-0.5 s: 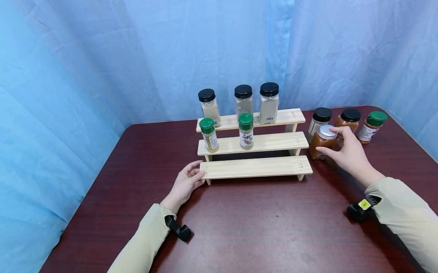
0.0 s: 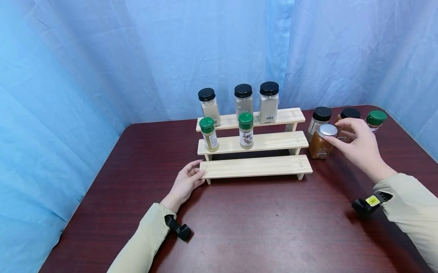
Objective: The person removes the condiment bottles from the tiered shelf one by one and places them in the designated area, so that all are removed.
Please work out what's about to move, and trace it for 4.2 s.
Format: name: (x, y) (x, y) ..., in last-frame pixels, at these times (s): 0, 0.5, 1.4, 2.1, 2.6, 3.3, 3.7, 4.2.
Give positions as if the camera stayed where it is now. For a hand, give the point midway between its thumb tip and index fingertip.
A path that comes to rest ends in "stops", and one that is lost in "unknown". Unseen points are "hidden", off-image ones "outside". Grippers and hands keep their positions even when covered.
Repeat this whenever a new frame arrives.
green-capped spice bottle with patterned white label: (246, 130) (246, 130) (246, 130) (246, 130) (246, 131) (246, 131) (247, 132) (260, 140)
right hand: (331, 132) (317, 126) (267, 128) (254, 129) (251, 130) (251, 129) (253, 130) (266, 137)

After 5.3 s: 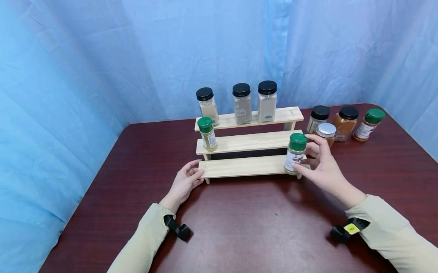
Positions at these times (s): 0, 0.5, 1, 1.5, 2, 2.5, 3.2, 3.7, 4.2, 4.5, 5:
green-capped spice bottle with patterned white label: (295, 154) (330, 141) (359, 135) (354, 139) stops
right hand: (302, 150) (340, 138) (368, 132) (360, 132) (359, 135) (362, 136) (359, 135) (368, 120) (318, 127) (286, 134) (258, 139)

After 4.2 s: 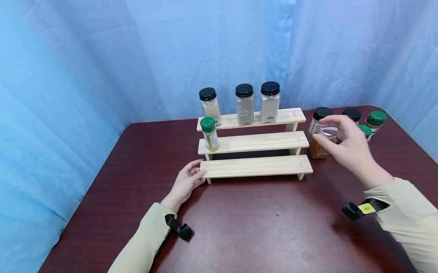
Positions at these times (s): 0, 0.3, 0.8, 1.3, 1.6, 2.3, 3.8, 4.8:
green-capped bottle of yellow spice: (210, 133) (210, 133) (210, 133) (210, 133) (210, 133) (209, 133) (215, 142) (237, 160)
right hand: (320, 128) (288, 135) (260, 139) (240, 136) (225, 132) (215, 134) (220, 140) (242, 158)

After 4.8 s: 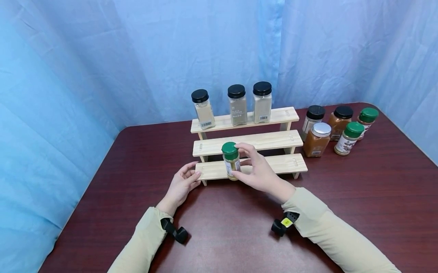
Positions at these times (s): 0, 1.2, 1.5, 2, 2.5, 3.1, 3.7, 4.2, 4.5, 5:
green-capped bottle of yellow spice: (232, 161) (272, 163) (291, 163) (338, 155) (378, 146) (381, 140) (373, 137) stops
right hand: (236, 158) (277, 160) (295, 159) (344, 152) (385, 141) (388, 133) (380, 134) (382, 134) (379, 134) (390, 116)

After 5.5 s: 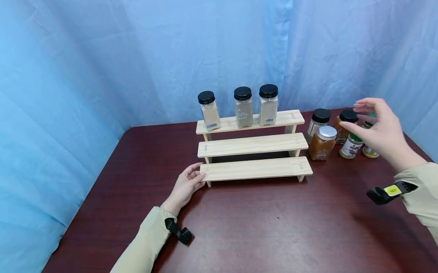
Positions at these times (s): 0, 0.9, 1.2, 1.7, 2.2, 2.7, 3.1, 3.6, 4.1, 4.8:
black-lidded square jar of off-white powder: (268, 105) (268, 105) (268, 105) (268, 105) (268, 105) (268, 105) (268, 108) (270, 110) (272, 122) (286, 136)
right hand: (349, 113) (286, 107) (281, 104) (272, 103) (271, 104) (270, 104) (270, 105) (272, 108) (276, 118) (290, 134)

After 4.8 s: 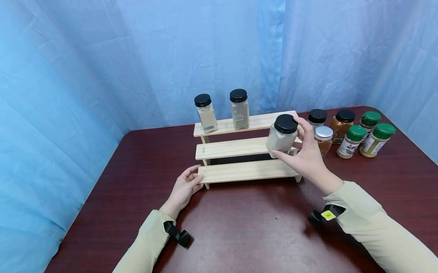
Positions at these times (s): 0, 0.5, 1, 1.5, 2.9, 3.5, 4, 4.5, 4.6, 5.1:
black-lidded square jar of off-white powder: (282, 136) (297, 150) (319, 158) (333, 160) (326, 163) stops
right hand: (286, 135) (303, 149) (323, 157) (337, 158) (331, 158) (336, 158) (337, 157) (337, 156) (338, 155) (351, 135)

